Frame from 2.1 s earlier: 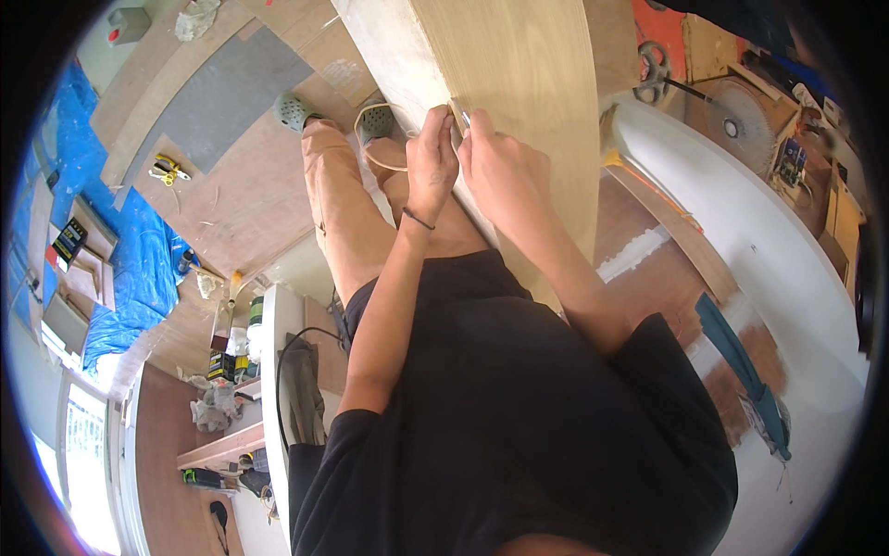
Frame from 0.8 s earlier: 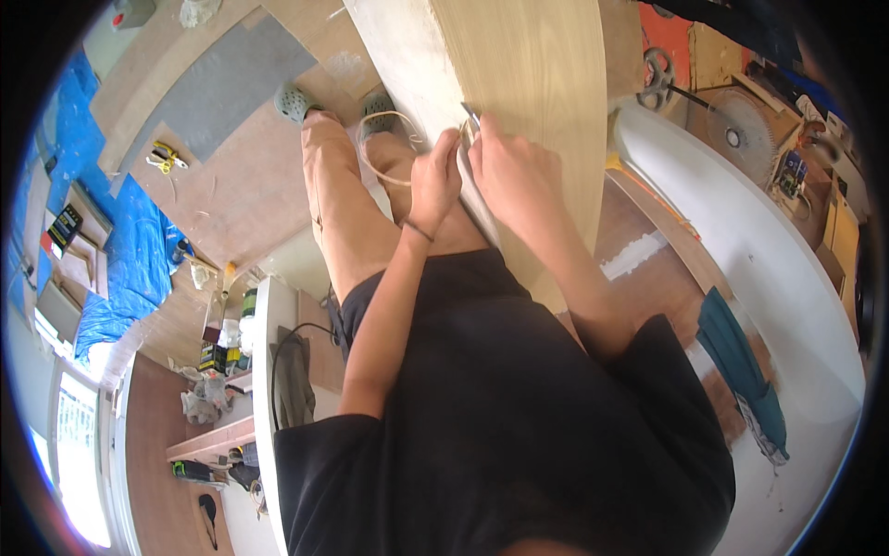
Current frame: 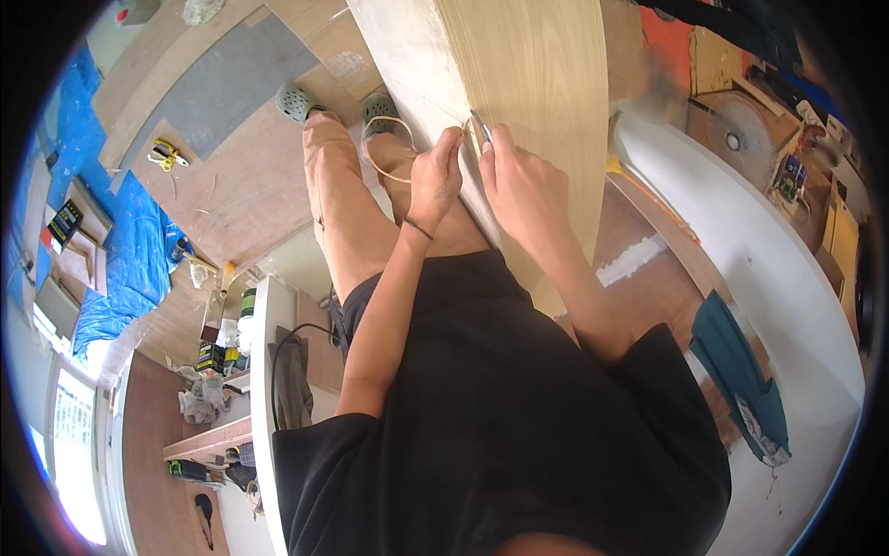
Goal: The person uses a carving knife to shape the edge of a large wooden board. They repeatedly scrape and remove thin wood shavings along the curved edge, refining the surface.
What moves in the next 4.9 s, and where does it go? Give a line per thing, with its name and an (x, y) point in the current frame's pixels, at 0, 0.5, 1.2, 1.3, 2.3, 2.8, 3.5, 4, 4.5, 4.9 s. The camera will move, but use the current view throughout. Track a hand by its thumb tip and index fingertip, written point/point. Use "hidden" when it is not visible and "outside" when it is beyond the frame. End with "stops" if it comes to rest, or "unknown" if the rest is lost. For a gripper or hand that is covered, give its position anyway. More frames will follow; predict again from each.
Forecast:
metal carving knife: (483, 132) (485, 132) (486, 131) (484, 131) (478, 132) (531, 194) (530, 222) (515, 190) (474, 137) (477, 140)
long curled wood shaving: (372, 164) (372, 165) (372, 164) (372, 164) (375, 181) (342, 181) (407, 160) (352, 192) (389, 217) (394, 219)
left hand: (456, 141)/(459, 132) (459, 141)/(461, 134) (457, 143)/(458, 134) (457, 143)/(459, 135) (456, 158)/(457, 152) (450, 132)/(452, 117) (430, 101)/(425, 99) (431, 100)/(435, 99) (446, 125)/(449, 115) (456, 127)/(456, 121)
right hand: (488, 149)/(498, 145) (486, 151)/(497, 146) (487, 151)/(498, 144) (486, 151)/(497, 145) (481, 147)/(491, 136) (522, 197)/(526, 194) (539, 210)/(532, 209) (509, 194)/(517, 185) (476, 151)/(484, 149) (478, 157)/(488, 153)

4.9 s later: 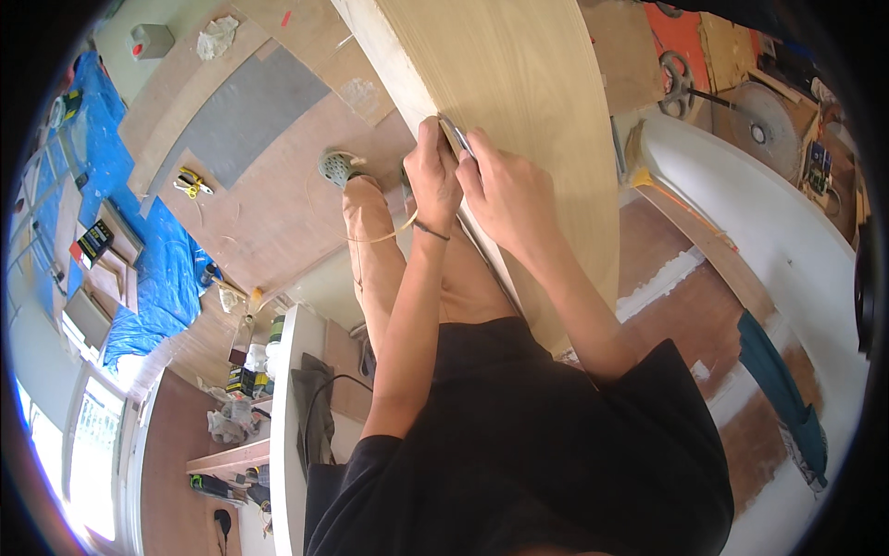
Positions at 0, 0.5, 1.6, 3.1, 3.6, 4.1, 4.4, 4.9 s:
left hand: (443, 134)/(442, 127) (447, 139)/(438, 124) (457, 138)/(439, 121) (445, 136)/(444, 133) (458, 138)/(445, 129) (460, 145)/(445, 141) (458, 141)/(444, 140) (444, 132)/(444, 126)

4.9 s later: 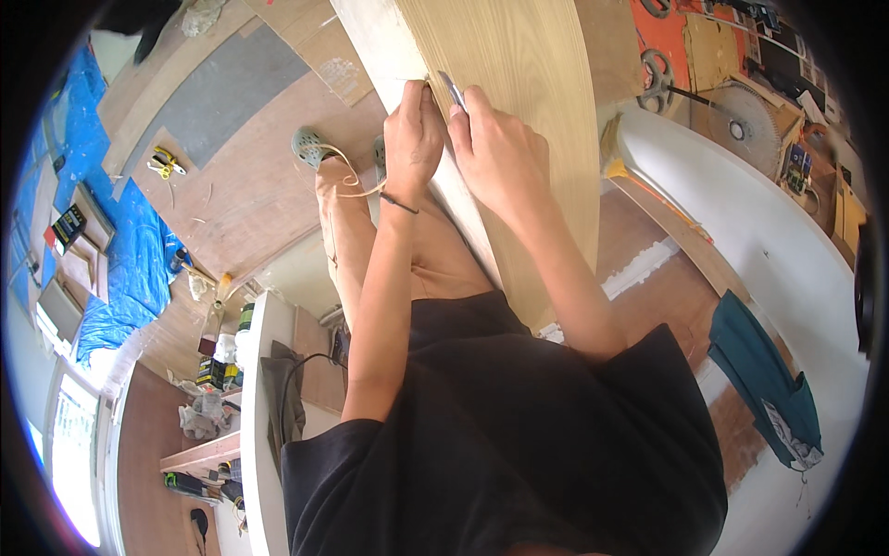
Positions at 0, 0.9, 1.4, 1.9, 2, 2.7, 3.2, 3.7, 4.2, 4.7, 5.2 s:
metal carving knife: (457, 97) (444, 100) (437, 96) (451, 105) (449, 106) (448, 109) (447, 109) (447, 109) (448, 109) (445, 106) (440, 95)
long curled wood shaving: (361, 193) (374, 138) (377, 149) (376, 148) (374, 147) (375, 143) (375, 144) (375, 144) (375, 144) (374, 141) (381, 152)
left hand: (426, 96)/(427, 92) (430, 102)/(429, 90) (445, 115)/(431, 109) (446, 112)/(435, 106) (443, 113)/(434, 107) (447, 120)/(434, 111) (443, 118)/(433, 114) (441, 118)/(433, 113) (443, 117)/(433, 113) (442, 118)/(430, 112) (449, 125)/(436, 127)
right hand: (457, 114)/(472, 119) (445, 118)/(462, 122) (443, 109)/(461, 116) (453, 127)/(468, 127) (450, 128)/(464, 128) (446, 134)/(460, 128) (446, 133)/(460, 127) (447, 132)/(462, 127) (447, 132)/(462, 127) (446, 129)/(461, 125) (443, 122)/(460, 122)

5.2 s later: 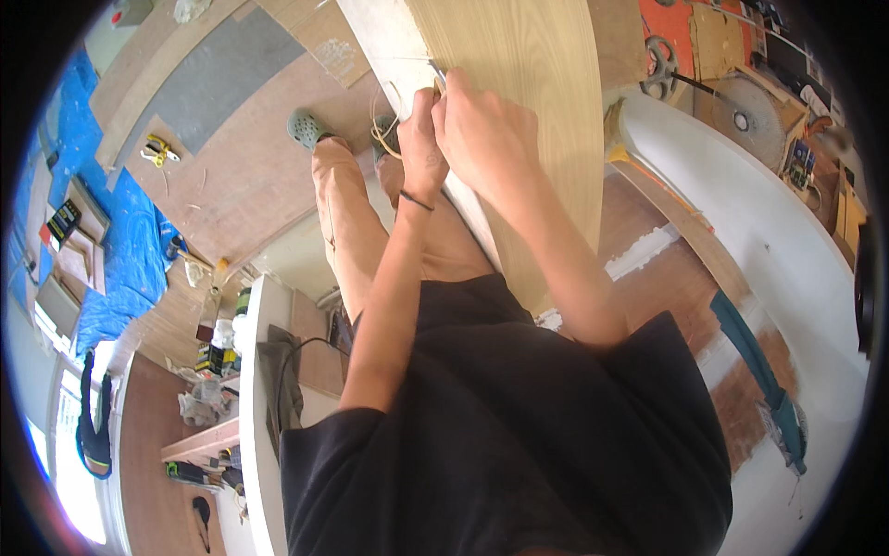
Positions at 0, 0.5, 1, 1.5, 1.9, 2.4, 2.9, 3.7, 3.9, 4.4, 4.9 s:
metal carving knife: (440, 75) (452, 89) (453, 91) (455, 98) (466, 111) (461, 110) (458, 113) (468, 122) (472, 130) (470, 127) (467, 122)
long curled wood shaving: (378, 133) (378, 132) (380, 145) (379, 143) (379, 148) (381, 150) (382, 155) (382, 162) (380, 161) (358, 182) (362, 176)
left hand: (448, 106)/(435, 108) (439, 101)/(437, 100) (444, 113)/(441, 109) (444, 119)/(442, 112) (442, 121)/(443, 112) (443, 127)/(442, 120) (440, 127)/(440, 122) (442, 135)/(441, 128) (441, 133)/(440, 127) (437, 120)/(433, 100) (445, 122)/(444, 113)
right hand: (443, 102)/(460, 103) (454, 117)/(469, 111) (456, 114)/(469, 110) (457, 126)/(471, 119) (466, 137)/(478, 131) (462, 134)/(476, 131) (462, 131)/(474, 123) (471, 142)/(482, 135) (475, 152)/(486, 145) (472, 148)/(483, 141) (468, 146)/(480, 141)

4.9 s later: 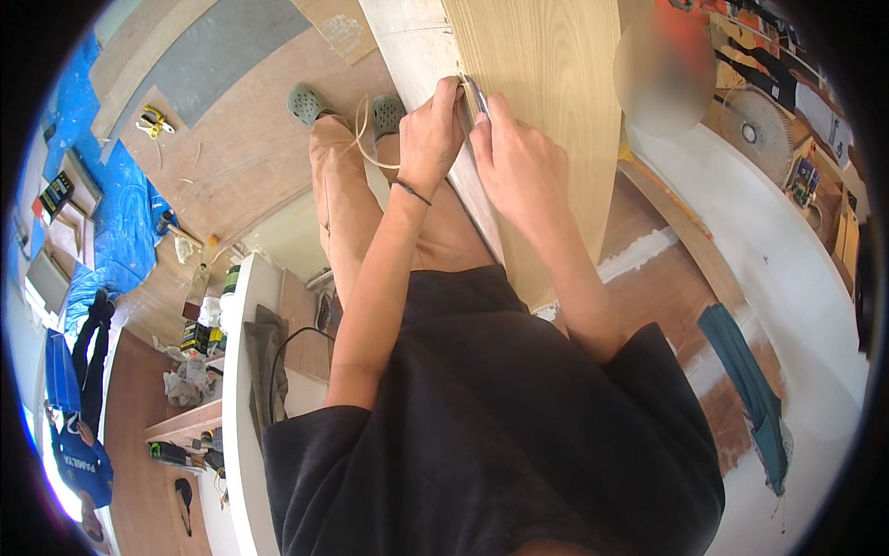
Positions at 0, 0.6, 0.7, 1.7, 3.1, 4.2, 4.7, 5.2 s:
metal carving knife: (481, 100) (477, 98) (481, 107) (485, 120) (484, 133) (487, 143) (485, 145) (494, 136)
long curled wood shaving: (363, 150) (368, 146) (366, 149) (364, 150) (375, 172) (399, 208) (369, 230) (384, 216)
left hand: (456, 100)/(456, 90) (451, 109)/(453, 104) (451, 109)/(453, 105) (447, 119)/(449, 115) (445, 142)/(450, 139) (440, 147)/(445, 139) (456, 136)/(461, 121) (469, 126)/(475, 113)
right hand: (479, 125)/(493, 121) (478, 124)/(492, 120) (480, 126)/(493, 122) (483, 138)/(495, 135) (488, 154)/(500, 148) (493, 163)/(501, 153) (487, 163)/(496, 155) (495, 155)/(505, 153)

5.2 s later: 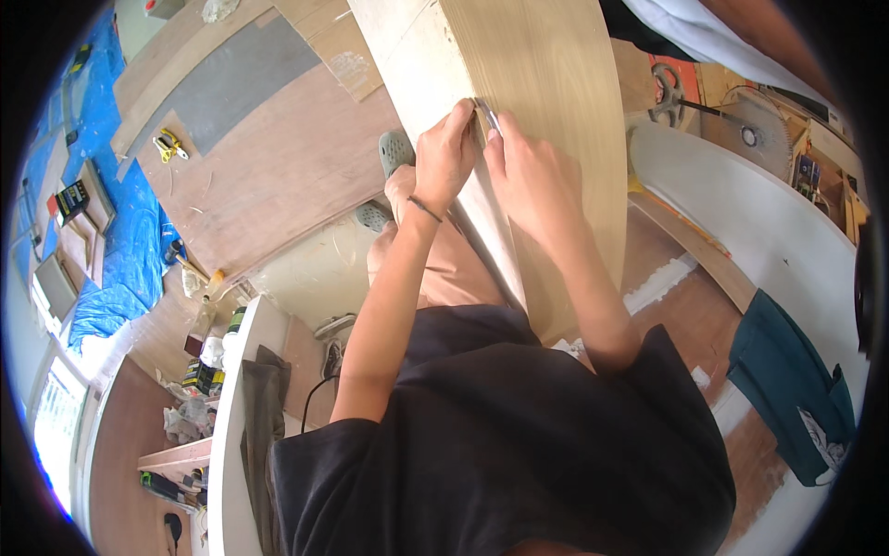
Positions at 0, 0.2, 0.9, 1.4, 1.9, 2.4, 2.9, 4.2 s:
metal carving knife: (492, 121) (492, 119) (496, 121) (494, 116) (495, 113) (495, 117) (503, 123) (506, 140)
long curled wood shaving: (381, 222) (378, 242) (365, 257) (369, 242) (397, 247) (382, 255) (387, 266) (366, 201)
left hand: (467, 124)/(471, 106) (462, 119)/(469, 99) (469, 117)/(472, 101) (471, 118)/(474, 106) (470, 122)/(474, 110) (475, 129)/(479, 119) stops
right hand: (494, 140)/(506, 141) (494, 137)/(507, 141) (496, 133)/(506, 132) (494, 134)/(507, 135) (494, 128)/(508, 132) (501, 135)/(517, 142) (506, 141)/(520, 147) (505, 155)/(516, 159)

